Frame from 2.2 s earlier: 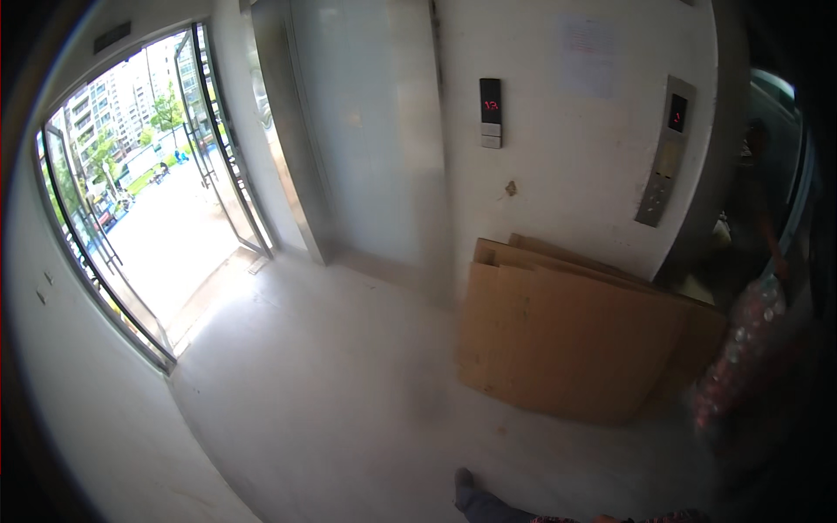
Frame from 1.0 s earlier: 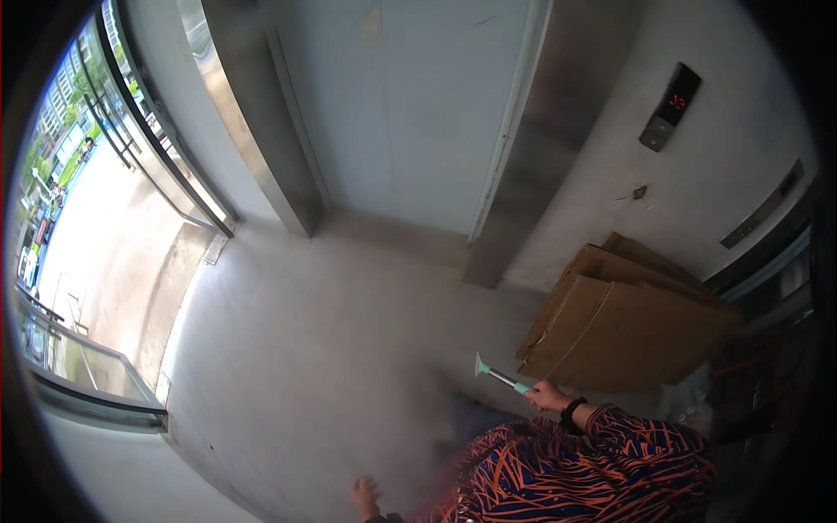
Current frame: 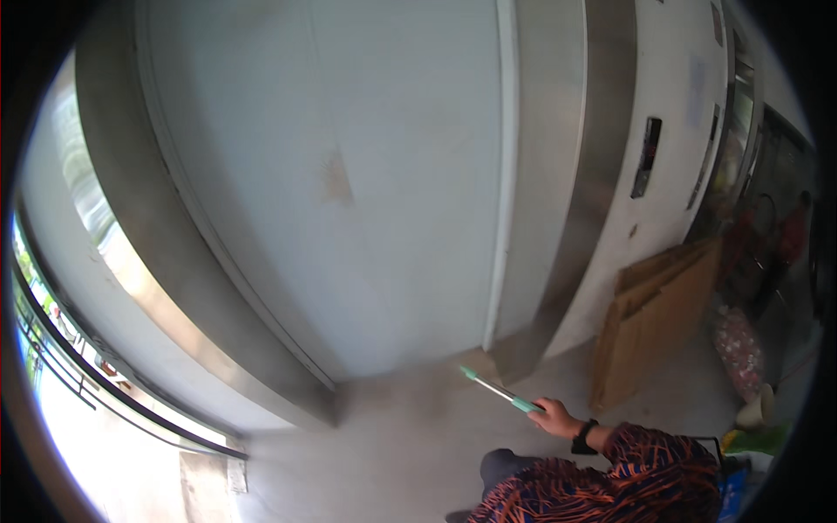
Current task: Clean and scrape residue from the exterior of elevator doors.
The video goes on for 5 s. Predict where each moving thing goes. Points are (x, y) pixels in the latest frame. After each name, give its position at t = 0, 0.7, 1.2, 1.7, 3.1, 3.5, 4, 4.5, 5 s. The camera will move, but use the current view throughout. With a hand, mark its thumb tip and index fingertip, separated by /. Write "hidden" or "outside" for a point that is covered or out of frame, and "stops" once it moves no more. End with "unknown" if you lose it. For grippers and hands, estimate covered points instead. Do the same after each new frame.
metal scraper with mint-green grip: (498, 391) (424, 258) (400, 235) (386, 235) (385, 231) (385, 231) (388, 234) (387, 225) (395, 206)
left hand: outside (381, 354)/(383, 352) (381, 220)/(389, 220) (362, 206)/(375, 210) (362, 200)/(379, 211) (364, 199)/(379, 210) (372, 205)/(377, 211) (365, 190)/(378, 201) (374, 172)/(387, 184)
right hand: (530, 416)/(533, 412) (465, 302)/(463, 292) (437, 276)/(438, 263) (418, 287)/(419, 272) (418, 286)/(419, 276) (421, 283)/(422, 273) (418, 283)/(418, 272) (421, 279)/(420, 269) (428, 267)/(427, 256)

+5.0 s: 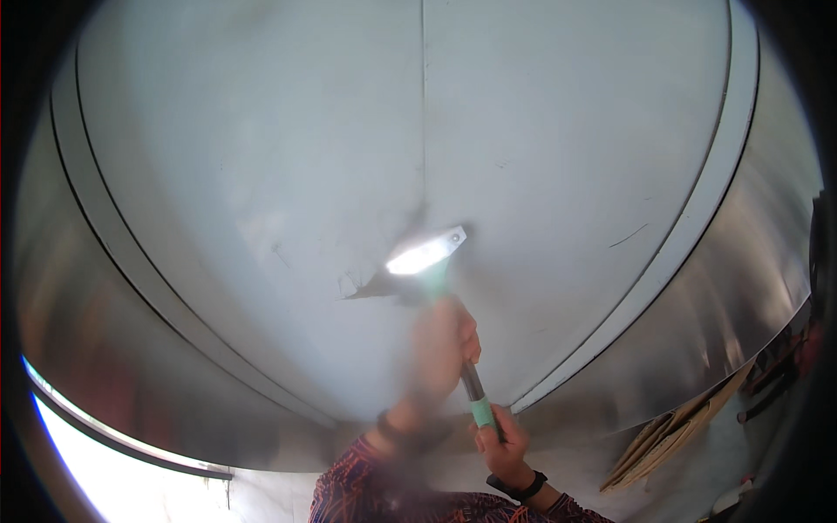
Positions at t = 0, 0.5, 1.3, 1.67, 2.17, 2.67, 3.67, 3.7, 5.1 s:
metal scraper with mint-green grip: (459, 340) (480, 375) (501, 355) (505, 365) (493, 357) (501, 349) (510, 346) (511, 344) (498, 355)
left hand: (440, 295)/(461, 321) (454, 328)/(477, 351) (461, 306)/(490, 327) (471, 324)/(502, 346) (459, 319)/(474, 329) (463, 309)/(480, 321) (487, 299)/(491, 311) (488, 298)/(492, 311) (465, 307)/(474, 327)
right hand: (487, 427)/(487, 407) (520, 445)/(521, 424) (559, 413)/(561, 389) (581, 422)/(582, 395) (575, 406)/(570, 381) (593, 403)/(586, 380) (584, 414)/(584, 390) (585, 415)/(585, 390) (584, 423)/(578, 394)

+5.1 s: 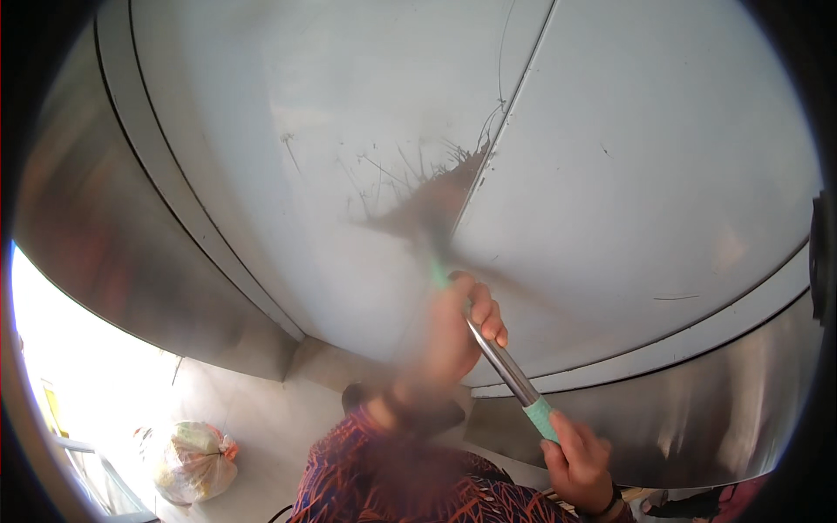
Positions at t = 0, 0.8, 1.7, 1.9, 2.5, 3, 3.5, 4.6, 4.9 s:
metal scraper with mint-green grip: (488, 343) (501, 330) (516, 328) (510, 327) (494, 332) (478, 328) (467, 327) (317, 367) (254, 341)
left hand: (470, 274)/(472, 302) (469, 264)/(478, 284) (486, 266)/(499, 283) (477, 264)/(492, 281) (475, 272)/(491, 294) (485, 260)/(487, 296) (478, 257)/(478, 275) (277, 325)/(272, 312) (222, 295)/(234, 288)
right hand: (548, 445)/(556, 416) (579, 434)/(583, 399) (605, 432)/(606, 397) (605, 432)/(605, 395) (567, 435)/(575, 404) (505, 423)/(511, 398) (491, 427)/(502, 399) (375, 429)/(378, 409) (313, 421)/(314, 402)

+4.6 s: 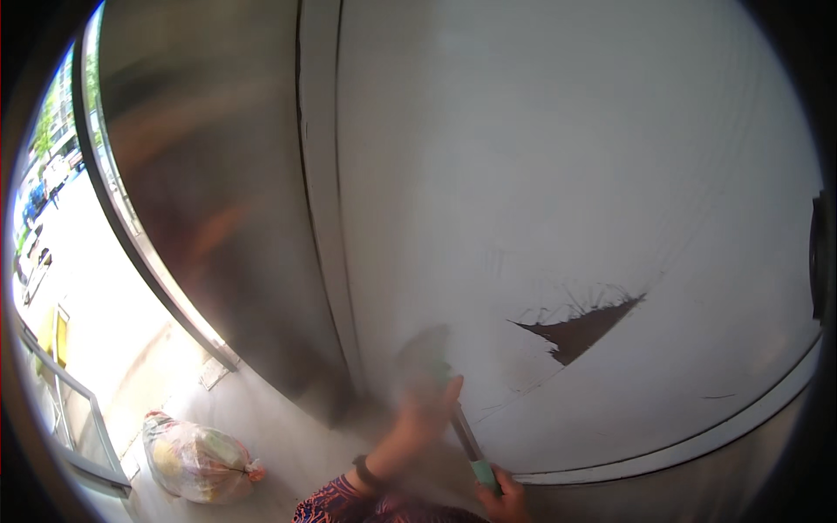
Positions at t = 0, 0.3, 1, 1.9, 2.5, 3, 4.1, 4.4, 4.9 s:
metal scraper with mint-green grip: (460, 425) (401, 392) (404, 406) (410, 380) (445, 400) (452, 399) stops
left hand: (452, 382)/(444, 371) (396, 345)/(398, 340) (418, 354)/(426, 362) (441, 332)/(436, 350) (484, 360)/(472, 376) (491, 358)/(478, 375) stops
right hand: (484, 486)/(489, 470) (433, 472)/(435, 456) (390, 485)/(397, 470) (370, 444)/(366, 448) (394, 455)/(392, 449) (403, 451)/(397, 451) stops

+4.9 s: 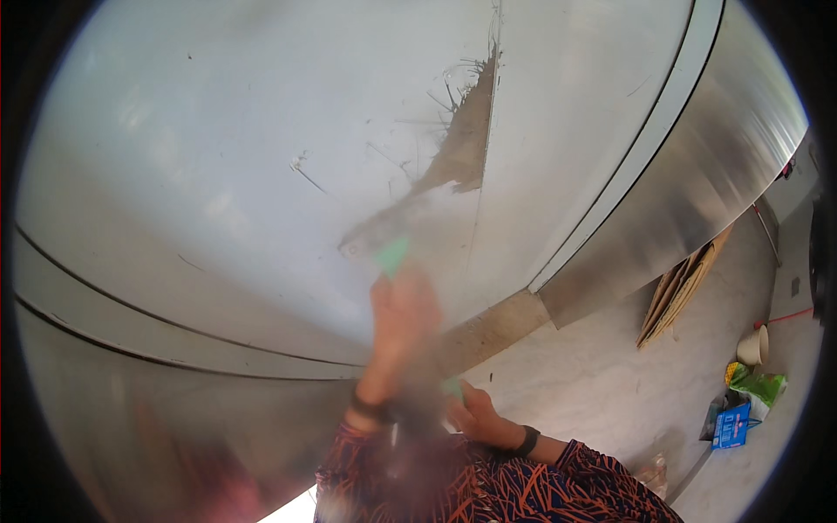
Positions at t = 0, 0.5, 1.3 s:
metal scraper with mint-green grip: (422, 323) (454, 312) (461, 298)
left hand: (410, 259)/(413, 290) (440, 252)/(448, 275) (455, 233)/(463, 255)
right hand: (447, 401)/(443, 396) (468, 394)/(466, 395) (478, 374)/(477, 375)

